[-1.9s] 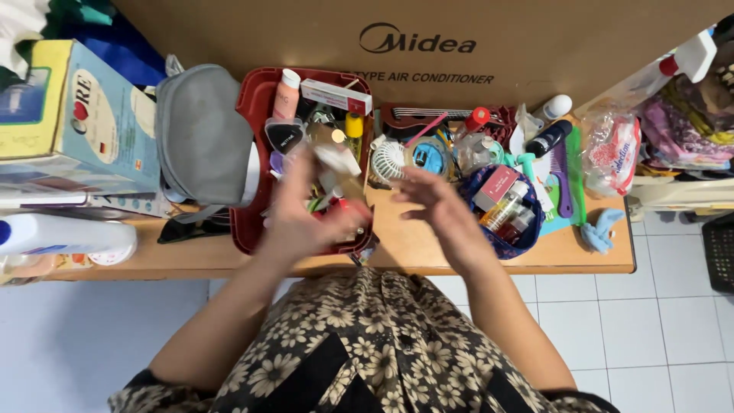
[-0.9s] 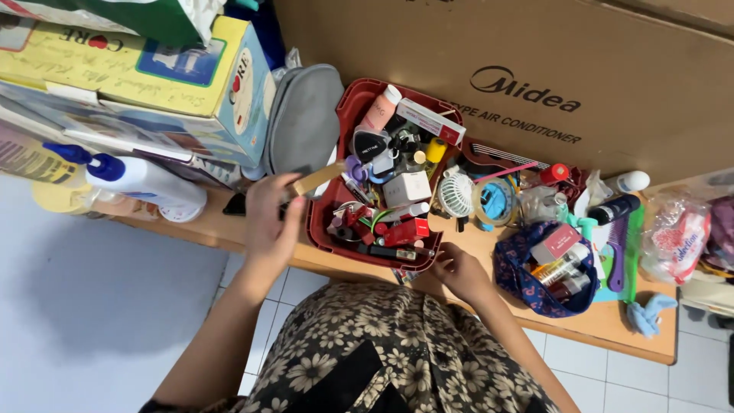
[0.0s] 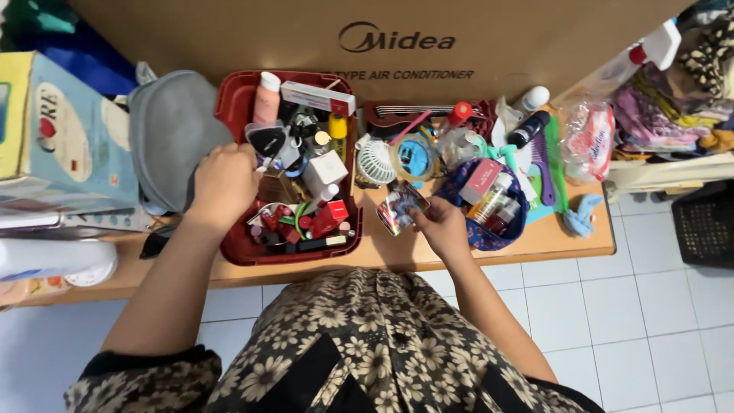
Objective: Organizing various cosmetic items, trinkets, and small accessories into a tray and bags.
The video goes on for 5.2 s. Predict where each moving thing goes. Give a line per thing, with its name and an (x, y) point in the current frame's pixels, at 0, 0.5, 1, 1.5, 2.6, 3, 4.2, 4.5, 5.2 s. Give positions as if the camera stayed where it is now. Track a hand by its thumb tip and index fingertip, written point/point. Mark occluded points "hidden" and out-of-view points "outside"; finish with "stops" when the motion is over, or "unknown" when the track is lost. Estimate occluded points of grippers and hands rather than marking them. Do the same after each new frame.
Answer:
small shiny foil packet: (400, 209) (297, 169) hidden hidden hidden hidden hidden hidden hidden
roll of tape: (414, 157) (414, 157) (414, 157) (404, 224) (394, 213) stops
red-capped bottle: (459, 116) (459, 116) (459, 116) (459, 116) (364, 89) (273, 64) (284, 158) (236, 117) (292, 100)
clear glass bottle: (460, 146) (460, 146) (460, 146) (460, 146) (492, 113) (509, 95) hidden hidden (324, 163)
left hand: (263, 175)/(254, 164) (270, 160)/(292, 148) (281, 173)/(304, 155) (290, 182)/(311, 166) (468, 134)/(473, 118) (297, 57)/(277, 29) (282, 169)/(293, 140) (249, 113)/(241, 78) (301, 113)/(290, 74)
right hand: (412, 211)/(419, 216) (374, 199)/(373, 173) (425, 205)/(425, 188) (412, 252)/(402, 235) (463, 141)/(467, 139) (544, 86)/(539, 81) (320, 168)/(336, 169) (315, 170)/(328, 156) (339, 173)/(343, 158)

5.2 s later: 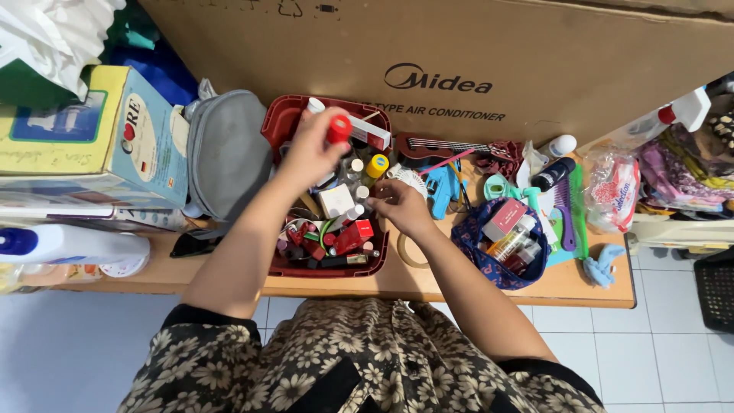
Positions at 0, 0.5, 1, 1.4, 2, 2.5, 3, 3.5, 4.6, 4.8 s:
red-capped bottle: (337, 133) (278, 119) (333, 178) stops
clear case with black makeup sponge: (300, 162) (300, 162) (297, 159) (295, 157) (292, 153) (298, 165) (295, 170) (297, 173) (391, 204) (402, 209)
left hand: (344, 145)/(339, 110) (283, 115)/(261, 78) (336, 155)/(324, 120) (285, 163)/(294, 144) (296, 154)/(295, 138) (291, 170)/(296, 155) (286, 161)/(300, 143) (287, 173)/(298, 153) (397, 230)/(404, 183) (400, 231)/(414, 183)
right hand: (371, 202)/(375, 188) (371, 200)/(375, 198) (385, 202)/(385, 201) (399, 191)/(396, 191) (410, 179)/(405, 181) (409, 188)/(405, 188) (411, 191)/(406, 191) (412, 191)/(406, 190) (401, 225)/(400, 186) (405, 231)/(408, 189)

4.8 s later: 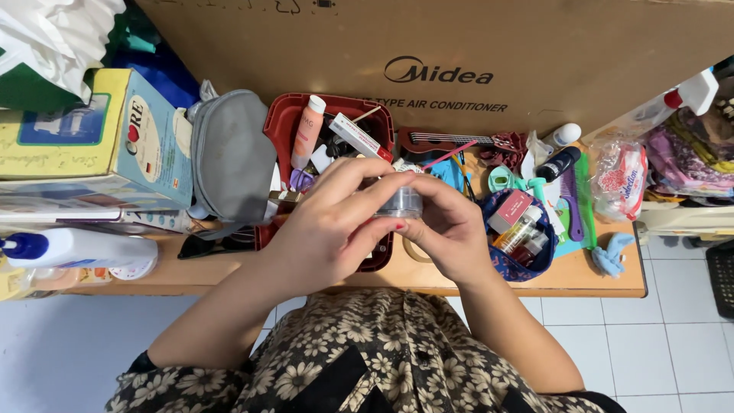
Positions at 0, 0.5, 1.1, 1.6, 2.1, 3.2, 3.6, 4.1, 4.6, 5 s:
clear case with black makeup sponge: (397, 203) (402, 208) (406, 216) (288, 122) (297, 183) (308, 198) (311, 203) (287, 196) stops
blue pouch with pink lettering: (517, 234) (517, 234) (517, 234) (517, 234) (517, 234) (517, 234) (517, 234) (512, 228) (503, 231) (503, 230)
small pink and white box: (510, 211) (510, 211) (510, 211) (510, 211) (510, 211) (510, 211) (510, 211) (510, 211) (485, 215) (488, 222)
left hand: (394, 225)/(406, 176) (406, 233)/(414, 179) (409, 228)/(416, 184) (290, 146)/(273, 112) (293, 173)/(301, 168) (283, 199)/(304, 179) (293, 203)/(316, 164) (489, 228)/(490, 197) (481, 233)/(486, 204) (483, 250)/(495, 233)
right hand: (401, 226)/(402, 184) (407, 232)/(408, 190) (404, 237)/(409, 208) (463, 193)/(448, 161) (490, 198)/(473, 181) (503, 204)/(485, 192) (456, 252)/(451, 239) (535, 209)/(543, 186) (522, 218)/(528, 182) (534, 199)/(532, 181)

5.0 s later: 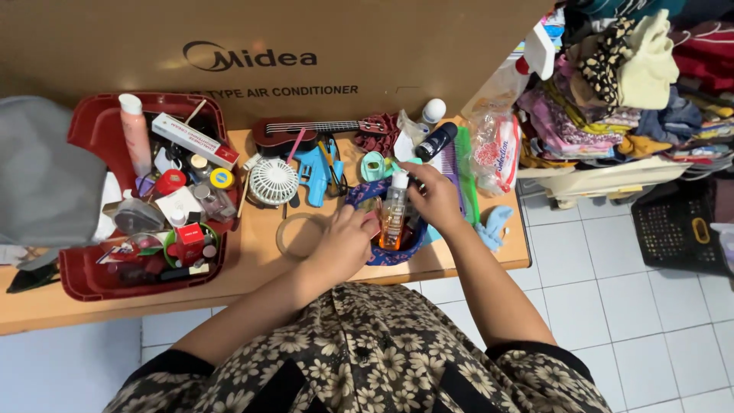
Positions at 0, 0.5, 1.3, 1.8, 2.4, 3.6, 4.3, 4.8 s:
blue pouch with pink lettering: (385, 220) (397, 222) (391, 214) (392, 216) (367, 216) stops
small pink and white box: (369, 215) (389, 207) (373, 202) (370, 203) (380, 212) stops
dark navy deodorant bottle: (436, 141) (436, 141) (436, 141) (433, 139) (441, 132) (192, 137) (163, 163) (163, 163)
white-capped roll-on deodorant: (431, 115) (431, 115) (431, 115) (437, 111) (457, 116) (117, 171) (116, 167) (126, 170)
left hand: (365, 244)/(375, 225) (370, 233)/(387, 207) (372, 207)/(366, 195) (370, 223)/(357, 194) (305, 263)/(290, 226) (99, 175)/(89, 148) (98, 177)/(82, 146) (75, 147)/(59, 116)
right hand: (412, 185)/(407, 167) (426, 195)/(431, 175) (404, 218)/(416, 206) (421, 116)/(452, 109) (450, 118)/(451, 112) (165, 155)/(164, 118) (78, 108)/(69, 74) (436, 179)/(423, 175)

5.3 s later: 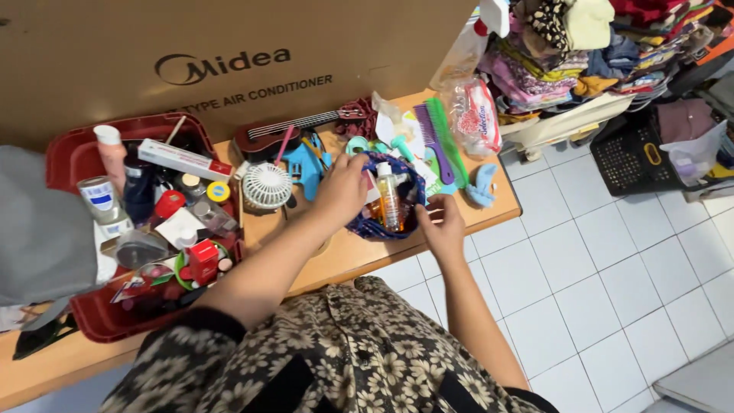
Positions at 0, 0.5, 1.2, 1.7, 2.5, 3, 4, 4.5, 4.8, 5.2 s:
blue pouch with pink lettering: (385, 197) (380, 199) (389, 195) (253, 187) (53, 207) (46, 201) stops
small pink and white box: (371, 194) (371, 194) (375, 202) (232, 246) (6, 234) hidden hidden hidden outside outside
amber liquid bottle with white cap: (389, 197) (399, 191) (402, 187) (242, 168) (26, 189) hidden hidden hidden hidden hidden
green comb: (447, 142) (447, 142) (447, 142) (447, 142) (447, 142) (447, 142) (440, 133) (440, 135) (431, 132) (374, 124)
purple comb: (435, 143) (435, 143) (435, 143) (435, 143) (435, 143) (435, 143) (420, 126) (421, 124) (417, 128) (357, 107)
left hand: (364, 181)/(365, 164) (366, 170)/(362, 167) (374, 181)/(369, 176) (192, 201)/(184, 207) outside outside (195, 229)/(202, 219) (246, 235)/(252, 224) (259, 242)/(265, 232) (299, 248)/(294, 216)
right hand: (417, 209)/(428, 200) (390, 200)/(408, 182) (418, 202)/(425, 211) (283, 166)/(288, 156) (50, 204)/(69, 192) (83, 285)/(62, 247) (426, 161)/(442, 148) (434, 169)/(451, 149) (421, 162)/(448, 151) (381, 184)/(397, 150)

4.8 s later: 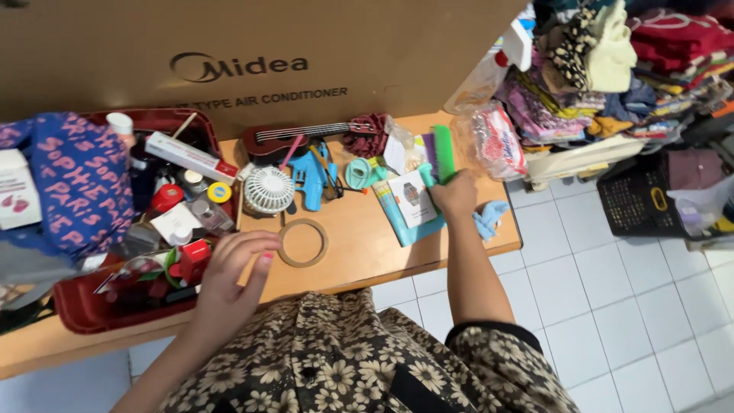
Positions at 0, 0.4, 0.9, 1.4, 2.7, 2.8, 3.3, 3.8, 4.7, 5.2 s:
green comb: (444, 157) (393, 147) (257, 268) (169, 107) (97, 171) (97, 171) (233, 248) (92, 173) (166, 124) (166, 124)
purple comb: (430, 151) (376, 127) (297, 248) (239, 92) (179, 106) stops
small white handheld fan: (268, 189) (268, 189) (268, 189) (268, 189) (268, 189) (268, 189) (268, 189) (268, 189) (286, 190) (274, 186)
long white and red box: (190, 157) (190, 157) (190, 157) (190, 157) (109, 130) (118, 134) (46, 121) stops
left hand: (266, 254)/(273, 244) (305, 263)/(303, 230) (269, 271)/(269, 258) (167, 318)/(162, 292) (115, 130)/(121, 108) (121, 138)/(118, 108) (217, 192)/(227, 187) (110, 164)/(110, 143) (111, 120)/(79, 55) (91, 169)/(80, 137)
right hand: (431, 184)/(459, 177) (391, 205)/(410, 173) (278, 277)/(272, 243) (198, 118)/(206, 101) (208, 89)/(182, 62) (238, 105)/(214, 71) (264, 248)/(276, 227) (235, 219)/(243, 185) (277, 202)/(295, 186) (291, 170)/(281, 169)

